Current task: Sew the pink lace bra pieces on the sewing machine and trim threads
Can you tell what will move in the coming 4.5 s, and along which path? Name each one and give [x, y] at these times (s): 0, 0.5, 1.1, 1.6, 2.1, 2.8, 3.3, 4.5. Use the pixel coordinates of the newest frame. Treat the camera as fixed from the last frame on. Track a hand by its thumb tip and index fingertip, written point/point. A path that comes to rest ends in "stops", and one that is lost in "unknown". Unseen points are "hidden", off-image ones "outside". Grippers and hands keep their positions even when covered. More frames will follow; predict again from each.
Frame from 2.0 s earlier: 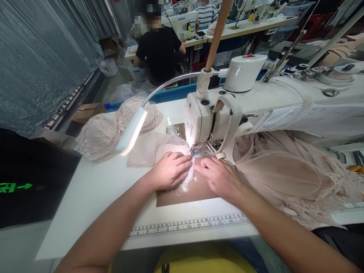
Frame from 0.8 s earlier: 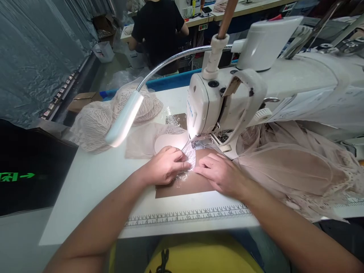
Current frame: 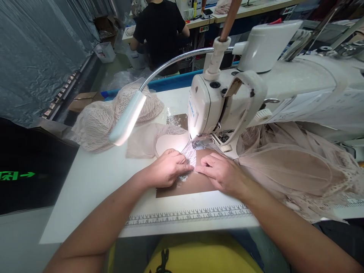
pink lace bra cup with pad: [175, 149] [175, 147] [175, 147] [175, 148] [174, 146] [175, 147] [174, 147] [174, 141]
left hand: [181, 169]/[195, 168] [183, 171]/[196, 170] [187, 172]/[197, 172] [186, 171]/[196, 169] [190, 168]/[189, 169] [189, 166]/[188, 169] [189, 167]/[187, 170] [186, 159]/[194, 150]
right hand: [206, 167]/[197, 171] [209, 168]/[198, 172] [208, 169]/[200, 174] [205, 170]/[198, 172] [202, 168]/[197, 169] [198, 164]/[199, 170] [198, 165]/[200, 172] [204, 165]/[198, 167]

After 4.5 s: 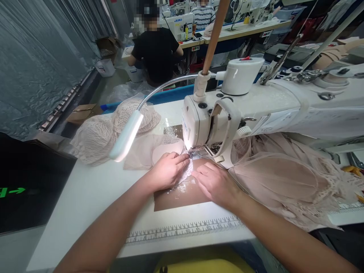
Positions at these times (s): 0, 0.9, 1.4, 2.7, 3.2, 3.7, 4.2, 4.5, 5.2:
pink lace bra cup with pad: [171, 152] [168, 149] [166, 149] [170, 168] [170, 168] [170, 169] [171, 167] [172, 167] [170, 171]
left hand: [183, 171]/[190, 161] [180, 167]/[190, 158] [180, 168]/[185, 159] [182, 166]/[175, 173] [181, 164]/[175, 172] [180, 165]/[174, 173] [180, 165]/[175, 173] [181, 167]/[175, 174] [189, 192]/[184, 187]
right hand: [200, 176]/[195, 178] [204, 169]/[193, 165] [203, 168]/[192, 164] [197, 177]/[198, 173] [194, 182]/[193, 176] [204, 225]/[209, 230] [199, 177]/[203, 172] [201, 168]/[199, 172] [209, 188]/[215, 193]

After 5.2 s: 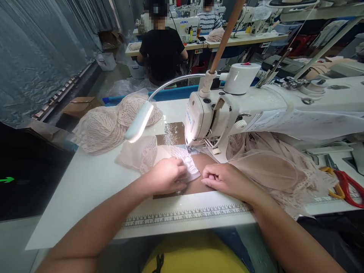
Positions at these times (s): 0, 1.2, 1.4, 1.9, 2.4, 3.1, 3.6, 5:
pink lace bra cup with pad: [171, 162] [170, 158] [170, 157] [168, 152] [166, 150] [158, 147] [177, 186] [181, 205]
black thread snips: hidden hidden hidden hidden hidden [236, 192] [216, 181] [194, 175]
left hand: [187, 181]/[183, 177] [188, 170]/[190, 157] [187, 166]/[190, 159] [180, 161]/[188, 154] [179, 158]/[187, 152] [174, 155]/[177, 147] [188, 205]/[196, 201] [184, 178]/[186, 179]
right hand: [206, 179]/[211, 183] [196, 171]/[200, 178] [196, 169]/[199, 175] [195, 169]/[192, 167] [194, 168]/[190, 164] [216, 165]/[222, 175] [224, 184]/[212, 177] [189, 177]/[183, 174]

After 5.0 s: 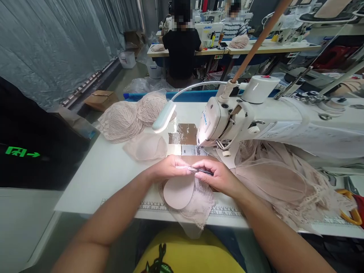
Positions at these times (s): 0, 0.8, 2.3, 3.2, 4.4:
pink lace bra cup with pad: [187, 197] [185, 199] [189, 192] [192, 192] [193, 191]
black thread snips: [203, 171] [200, 173] [210, 169] [197, 171] [205, 170]
left hand: [192, 173]/[193, 175] [194, 176]/[181, 180] [179, 169]/[176, 169] [189, 168]/[187, 173] [185, 171]/[186, 167]
right hand: [197, 174]/[191, 170] [195, 175]/[190, 172] [202, 168]/[203, 173] [197, 171]/[192, 160] [201, 169]/[197, 155]

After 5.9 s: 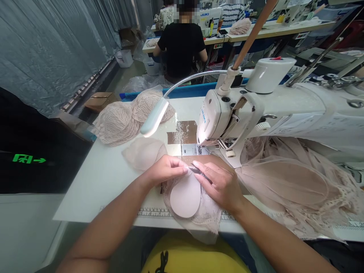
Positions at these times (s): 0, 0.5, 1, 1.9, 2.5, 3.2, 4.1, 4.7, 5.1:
black thread snips: [200, 173] [199, 172] [199, 172] [196, 172] [200, 178] [191, 200] [196, 193] [202, 172] [202, 167]
left hand: [189, 170]/[186, 176] [189, 169]/[186, 176] [189, 169]/[186, 175] [190, 169]/[182, 177] [192, 174]/[185, 179] [191, 180]/[183, 177] [182, 173]/[183, 171] [181, 167]/[184, 162] [182, 167]/[184, 161]
right hand: [198, 173]/[195, 162] [199, 173]/[195, 162] [199, 173]/[195, 162] [199, 173]/[194, 163] [198, 174]/[196, 177] [193, 198]/[192, 202] [190, 197]/[183, 194] [195, 173]/[193, 172] [194, 168]/[192, 168]

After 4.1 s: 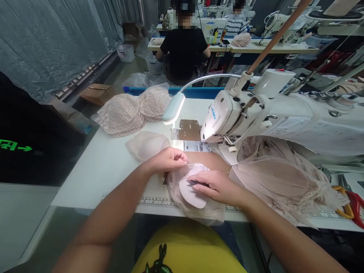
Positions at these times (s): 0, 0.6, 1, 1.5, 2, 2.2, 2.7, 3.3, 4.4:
pink lace bra cup with pad: [193, 192] [192, 189] [191, 188] [190, 188] [190, 188] [192, 186] [197, 188] [194, 173] [187, 157]
black thread snips: [198, 184] [206, 165] [205, 161] [199, 164] [197, 165] [210, 161] [220, 156] [219, 152] hidden
left hand: [188, 165]/[188, 164] [188, 159]/[190, 155] [189, 158]/[190, 154] [187, 152]/[187, 148] [186, 151]/[186, 147] [182, 143]/[182, 144] [191, 189]/[196, 189] [200, 166]/[197, 159] [188, 155]/[200, 150]
right hand: [194, 187]/[187, 185] [201, 165]/[197, 165] [199, 161]/[196, 162] [189, 164]/[187, 164] [187, 165]/[185, 167] [204, 161]/[201, 158] [220, 159]/[215, 158] [205, 163]/[207, 167] [213, 159]/[206, 161]

